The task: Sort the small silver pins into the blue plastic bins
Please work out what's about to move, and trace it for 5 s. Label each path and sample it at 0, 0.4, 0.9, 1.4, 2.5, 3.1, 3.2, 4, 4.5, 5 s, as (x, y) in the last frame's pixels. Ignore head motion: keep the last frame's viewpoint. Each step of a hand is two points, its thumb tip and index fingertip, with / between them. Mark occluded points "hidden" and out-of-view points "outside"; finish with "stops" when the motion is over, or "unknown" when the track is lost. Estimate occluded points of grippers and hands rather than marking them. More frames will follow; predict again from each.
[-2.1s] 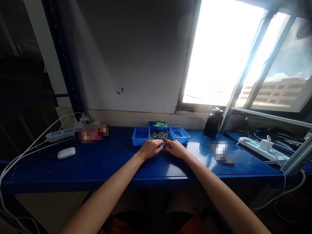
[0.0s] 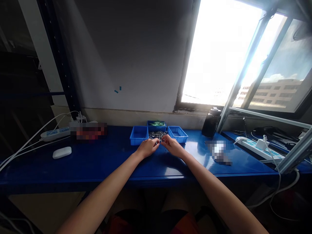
small silver pin: (162, 140) (163, 141) (164, 143) (175, 134) hidden hidden hidden hidden hidden hidden
right hand: (163, 143)/(162, 140) (165, 142)/(164, 142) (165, 145)/(164, 145) (175, 136)/(176, 137) (169, 145)/(170, 144) (167, 147)/(167, 147) (166, 148)/(165, 148) stops

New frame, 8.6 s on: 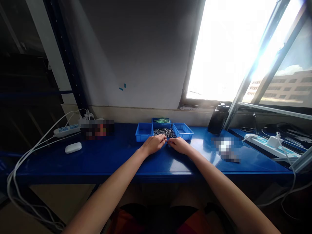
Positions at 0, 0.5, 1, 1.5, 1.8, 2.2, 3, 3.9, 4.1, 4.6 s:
left hand: (166, 141)/(166, 141) (165, 140)/(166, 139) (163, 141)/(163, 141) (164, 144)/(162, 143) (166, 142)/(164, 142) (167, 142)/(167, 142) (166, 143)/(162, 146) (164, 141)/(162, 142) (164, 140)/(161, 143) (166, 141)/(164, 141)

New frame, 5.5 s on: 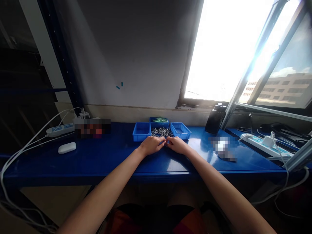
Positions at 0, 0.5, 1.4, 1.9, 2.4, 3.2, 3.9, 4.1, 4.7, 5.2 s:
right hand: (167, 145)/(167, 144) (168, 143)/(168, 143) (168, 138)/(167, 138) (167, 143)/(166, 144) (167, 142)/(167, 143) (168, 140)/(166, 139) (168, 144)/(167, 143) (168, 144)/(167, 143) (168, 140)/(168, 140) (168, 139)/(169, 142)

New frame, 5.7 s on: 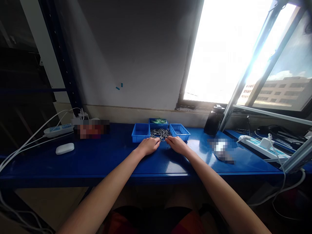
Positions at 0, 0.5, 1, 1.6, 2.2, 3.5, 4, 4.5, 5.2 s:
small silver pin: hidden (165, 142) (165, 142) (165, 143) (166, 143) (165, 140) (180, 131) (179, 133) hidden
right hand: (166, 141)/(168, 145) (166, 142)/(166, 143) (166, 143)/(166, 144) (167, 144)/(167, 145) (167, 145)/(167, 145) (167, 141)/(165, 141) (182, 131)/(182, 131) (181, 133)/(180, 134) (170, 142)/(172, 141)

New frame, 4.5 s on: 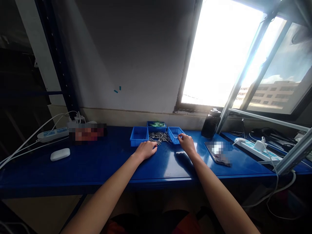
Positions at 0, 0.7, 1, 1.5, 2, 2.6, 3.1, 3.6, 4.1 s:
left hand: (158, 148)/(156, 149) (157, 144)/(155, 144) (152, 139)/(149, 135) (151, 138)/(147, 143) (159, 147)/(156, 145) (158, 146)/(156, 148) (162, 146)/(161, 146) (159, 145)/(158, 145) (159, 146)/(158, 147)
right hand: (179, 136)/(178, 137) (168, 145)/(170, 145) (170, 145)/(172, 145) (171, 144)/(172, 145) (165, 145)/(165, 145) (165, 146)/(164, 145) (164, 148)/(164, 147) (165, 145)/(166, 145) (165, 146)/(164, 145)

